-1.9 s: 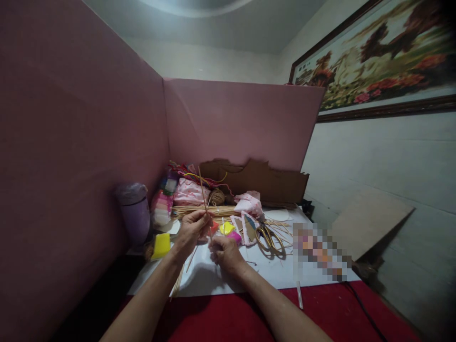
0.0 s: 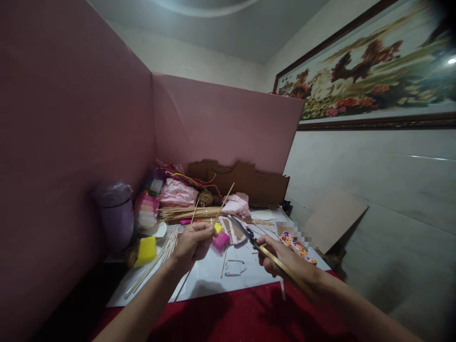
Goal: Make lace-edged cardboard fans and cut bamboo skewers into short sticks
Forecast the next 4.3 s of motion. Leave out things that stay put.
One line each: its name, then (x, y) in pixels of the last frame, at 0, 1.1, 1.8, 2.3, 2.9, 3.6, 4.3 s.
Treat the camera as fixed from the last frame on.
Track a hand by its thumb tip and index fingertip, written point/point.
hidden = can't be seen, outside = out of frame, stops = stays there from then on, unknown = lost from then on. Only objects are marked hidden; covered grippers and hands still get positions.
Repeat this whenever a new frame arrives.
yellow-handled scissors: (264, 250) (245, 248) (244, 248) (244, 249) (243, 254) (247, 260) (247, 261)
left hand: (216, 228)/(215, 236) (219, 232)/(217, 242) (218, 234)/(217, 241) (218, 234)/(217, 242) (218, 232)/(209, 246) stops
right hand: (256, 262)/(257, 252) (240, 255)/(239, 249) (240, 256)/(238, 247) (234, 257)/(240, 249) (230, 265)/(238, 253) (231, 274)/(239, 256) (232, 272)/(240, 258)

